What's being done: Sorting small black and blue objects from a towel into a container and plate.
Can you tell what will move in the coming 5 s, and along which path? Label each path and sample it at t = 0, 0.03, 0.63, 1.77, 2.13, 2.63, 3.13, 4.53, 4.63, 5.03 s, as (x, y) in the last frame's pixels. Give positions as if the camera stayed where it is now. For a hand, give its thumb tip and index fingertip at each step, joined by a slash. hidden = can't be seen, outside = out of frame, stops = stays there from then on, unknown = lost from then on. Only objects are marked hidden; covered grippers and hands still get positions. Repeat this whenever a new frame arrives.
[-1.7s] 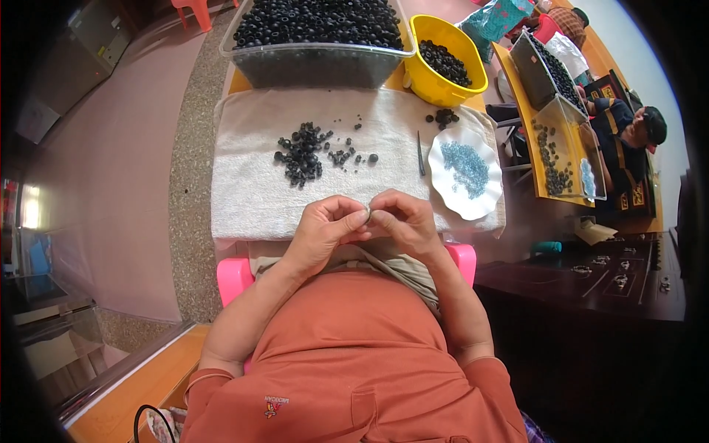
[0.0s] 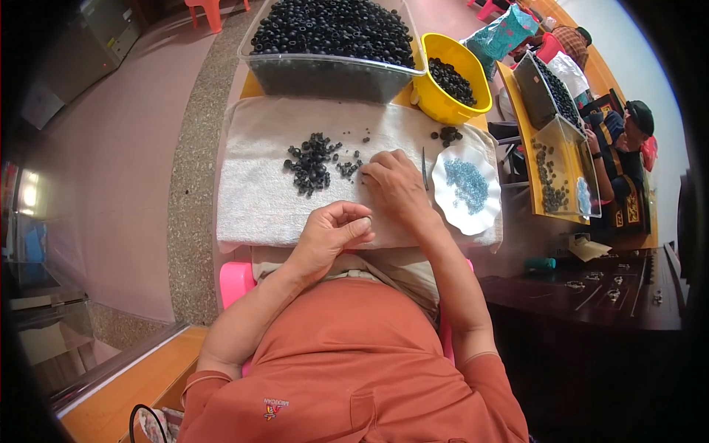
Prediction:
right hand: (371, 179)/(367, 171) (371, 179)/(366, 171) (372, 175)/(371, 171) (374, 207)/(376, 202) (373, 206)/(375, 203) (376, 199)/(373, 199) (374, 203)/(375, 198) (375, 225)/(374, 218) stops

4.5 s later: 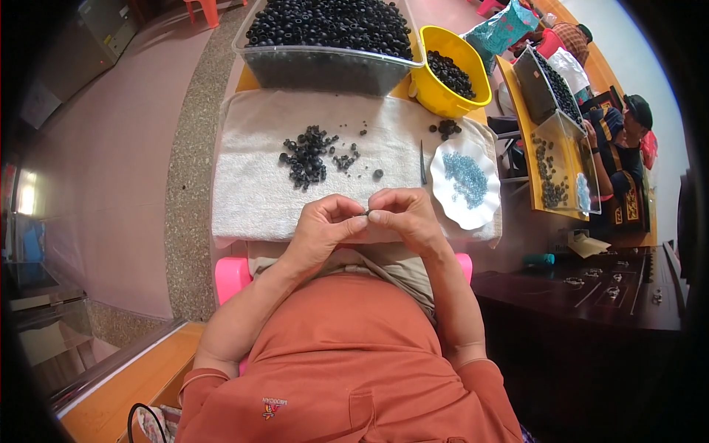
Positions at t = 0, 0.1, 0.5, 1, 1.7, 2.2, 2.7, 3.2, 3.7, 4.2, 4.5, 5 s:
right hand: (372, 219)/(372, 212) (371, 219)/(372, 212) (372, 215)/(372, 211) (373, 216)/(373, 213) (373, 219)/(370, 213) (365, 233)/(366, 213) (363, 225)/(370, 206) stops

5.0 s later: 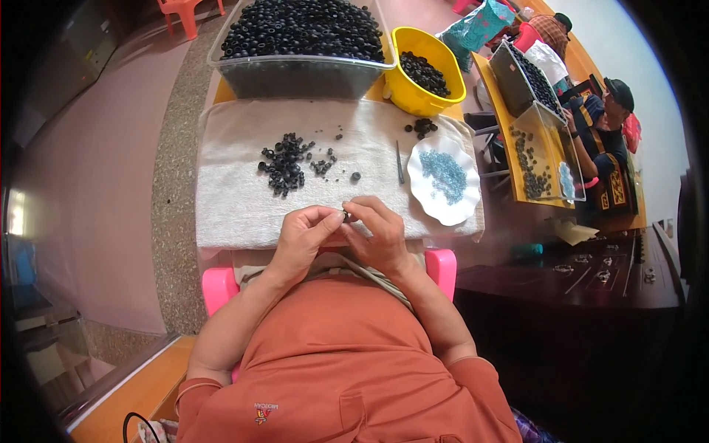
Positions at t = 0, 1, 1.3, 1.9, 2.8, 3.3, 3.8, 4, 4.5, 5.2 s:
left hand: (336, 215)/(342, 219) (338, 217)/(344, 220) (339, 217)/(344, 218) (341, 218)/(346, 216) (349, 230)/(353, 226) (342, 223)/(341, 219) (338, 218)/(336, 216) (336, 218)/(336, 214) (335, 214)/(333, 210) (337, 209)/(340, 210)
right hand: (346, 225)/(348, 205) (346, 224)/(349, 210) (348, 223)/(350, 208) (354, 223)/(352, 216) (357, 232)/(358, 229) (352, 225)/(349, 218) (345, 224)/(351, 218) (340, 222)/(350, 217) (344, 216)/(343, 213) (345, 214)/(343, 213)

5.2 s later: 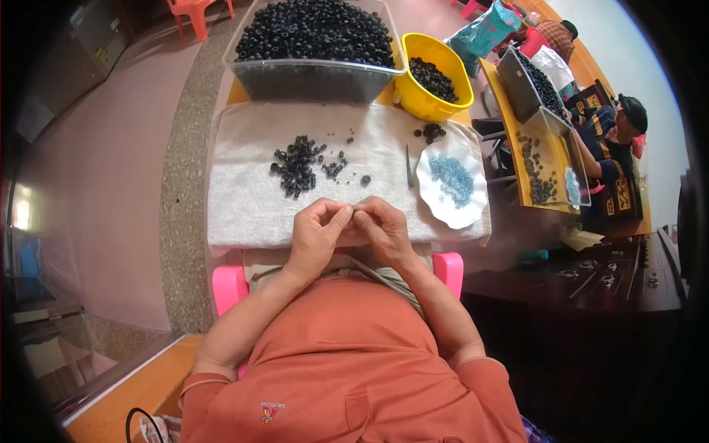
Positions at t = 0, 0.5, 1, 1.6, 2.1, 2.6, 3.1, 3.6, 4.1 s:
left hand: (348, 210)/(350, 212) (344, 209)/(345, 209) (343, 206)/(348, 209) (344, 209)/(348, 208) (352, 220)/(355, 216) (352, 221)/(353, 216) (345, 211)/(345, 205) (341, 207)/(339, 200) (331, 204)/(330, 197)
right hand: (356, 216)/(353, 215) (351, 218)/(357, 201) (355, 213)/(358, 198) (355, 217)/(358, 197) (363, 226)/(359, 217) (362, 221)/(362, 217) (352, 210)/(359, 209) (363, 206)/(366, 201) (367, 207)/(369, 202)

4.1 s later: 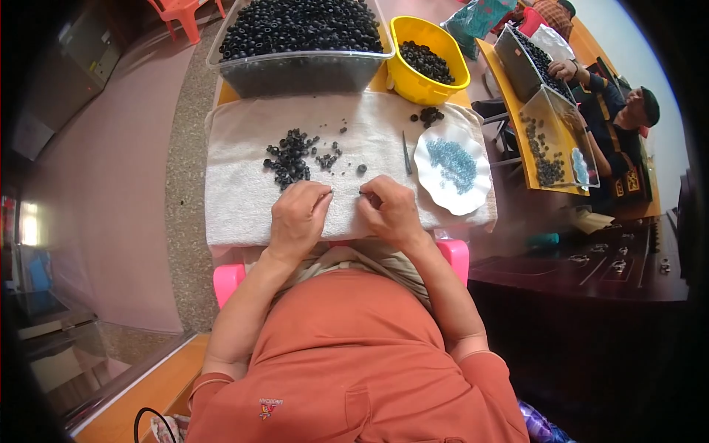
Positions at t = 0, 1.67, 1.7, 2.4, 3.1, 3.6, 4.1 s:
left hand: (327, 197)/(326, 189) (328, 194)/(328, 194) (328, 194)/(328, 195) (334, 201)/(331, 200) (337, 204)/(334, 205) (330, 198)/(328, 200) (331, 197)/(330, 199)
right hand: (365, 197)/(367, 192) (344, 196)/(341, 186) (344, 197)/(341, 187) (348, 204)/(348, 194) (349, 204)/(346, 199) (341, 199)/(346, 195) (352, 202)/(354, 196)

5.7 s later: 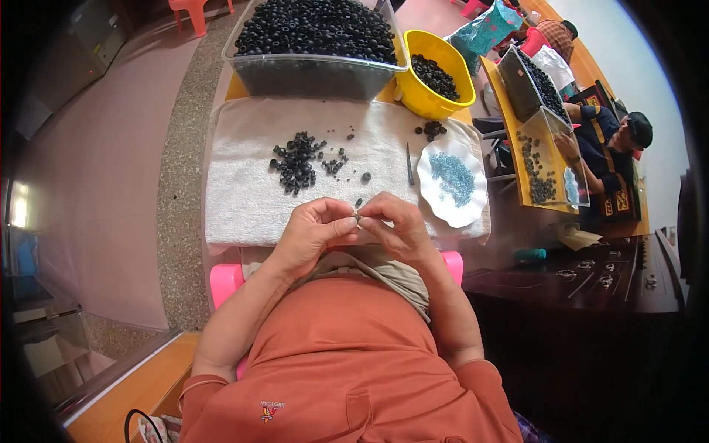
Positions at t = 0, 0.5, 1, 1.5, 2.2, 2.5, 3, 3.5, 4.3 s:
small black plastic insert: (358, 218) (350, 216) (347, 206) (348, 206) (348, 207) hidden hidden hidden hidden
left hand: (350, 219)/(351, 213) (343, 214)/(344, 210) (339, 208)/(339, 202) unknown
right hand: (363, 222)/(362, 216) (356, 224)/(352, 210) (366, 210)/(360, 200) (371, 213)/(360, 197) (358, 209)/(351, 204) (358, 209)/(350, 205) (355, 212)/(349, 202) (357, 213)/(350, 205) (357, 215)/(356, 203)

